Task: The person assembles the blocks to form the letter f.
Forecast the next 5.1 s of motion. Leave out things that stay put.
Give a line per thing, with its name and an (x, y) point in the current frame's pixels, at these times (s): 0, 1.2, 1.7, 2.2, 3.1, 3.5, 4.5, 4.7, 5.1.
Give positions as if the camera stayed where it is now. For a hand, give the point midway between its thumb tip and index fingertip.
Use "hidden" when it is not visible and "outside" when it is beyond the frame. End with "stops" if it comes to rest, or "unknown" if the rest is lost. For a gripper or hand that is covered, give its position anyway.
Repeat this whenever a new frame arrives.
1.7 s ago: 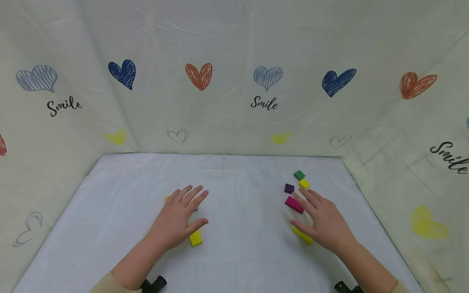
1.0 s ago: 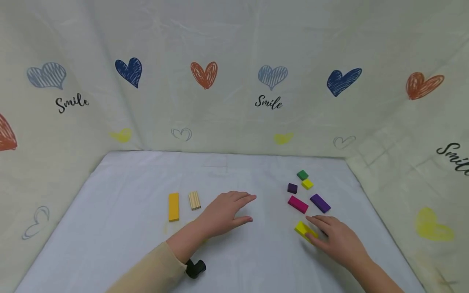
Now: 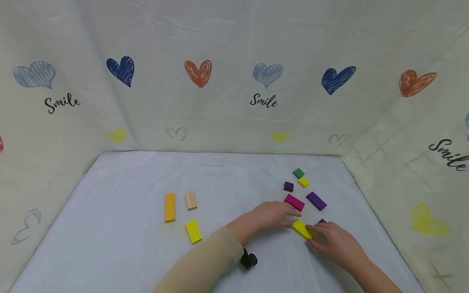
yellow rectangular block: (303, 230) (295, 225) (267, 218) (249, 218) (244, 220) stops
left hand: (303, 224) (296, 220) (268, 213) (250, 213) (247, 212) (245, 211) (247, 221) stops
right hand: (314, 239) (304, 233) (276, 224) (258, 224) (253, 227) (254, 223) (252, 220) stops

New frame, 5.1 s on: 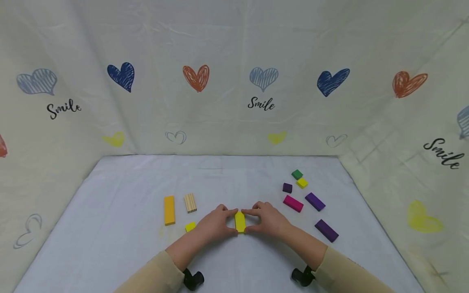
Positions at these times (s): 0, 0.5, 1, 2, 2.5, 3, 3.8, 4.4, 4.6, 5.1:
yellow rectangular block: (191, 228) (191, 228) (191, 228) (197, 234) (198, 235) (206, 219) (228, 199) (239, 200) stops
left hand: (244, 224) (226, 216) (200, 227) (203, 235) (204, 230) (212, 215) (233, 196) (245, 198) stops

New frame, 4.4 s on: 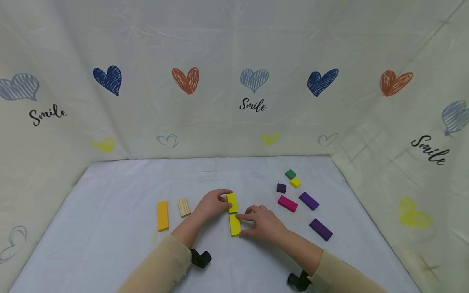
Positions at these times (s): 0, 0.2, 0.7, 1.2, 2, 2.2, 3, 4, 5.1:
yellow rectangular block: (235, 225) (235, 225) (235, 226) (235, 232) (235, 237) (235, 238) (236, 239) stops
yellow rectangular block: (232, 203) (233, 204) (233, 205) (233, 211) (233, 216) (233, 216) (233, 219) stops
left hand: (239, 200) (239, 202) (240, 204) (240, 209) (240, 215) (240, 214) (239, 220) (222, 212) (168, 207)
right hand: (244, 227) (244, 227) (244, 229) (244, 235) (244, 241) (245, 238) (244, 227) stops

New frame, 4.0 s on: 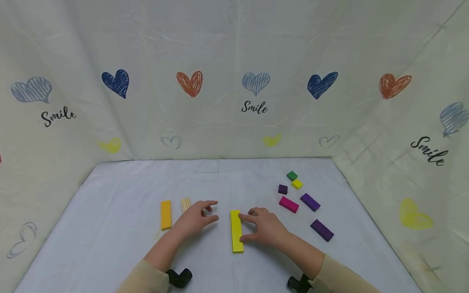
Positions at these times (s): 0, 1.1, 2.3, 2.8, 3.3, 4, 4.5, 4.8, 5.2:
long orange block: (166, 215) (166, 215) (169, 214) (163, 210) (173, 201) (211, 192) (227, 192) (232, 196) (233, 197)
left hand: (224, 212) (171, 207) (175, 208) (165, 202) (175, 192) (214, 183) (231, 184) (236, 188) (237, 190)

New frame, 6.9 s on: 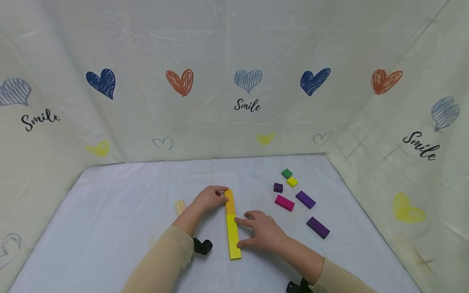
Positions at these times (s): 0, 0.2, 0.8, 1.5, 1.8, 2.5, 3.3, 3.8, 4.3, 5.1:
left hand: (235, 196) (235, 196) (234, 197) (234, 196) (230, 194) (202, 193) (187, 204) stops

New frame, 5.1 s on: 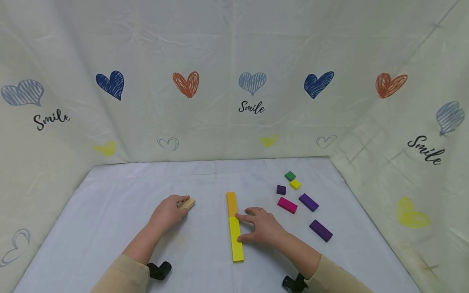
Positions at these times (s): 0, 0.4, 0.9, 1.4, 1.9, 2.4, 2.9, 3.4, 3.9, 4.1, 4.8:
ridged natural wood block: (187, 204) (193, 201) (206, 197) (216, 198) stops
left hand: (193, 204) (199, 201) (214, 197) (222, 199) (224, 198) stops

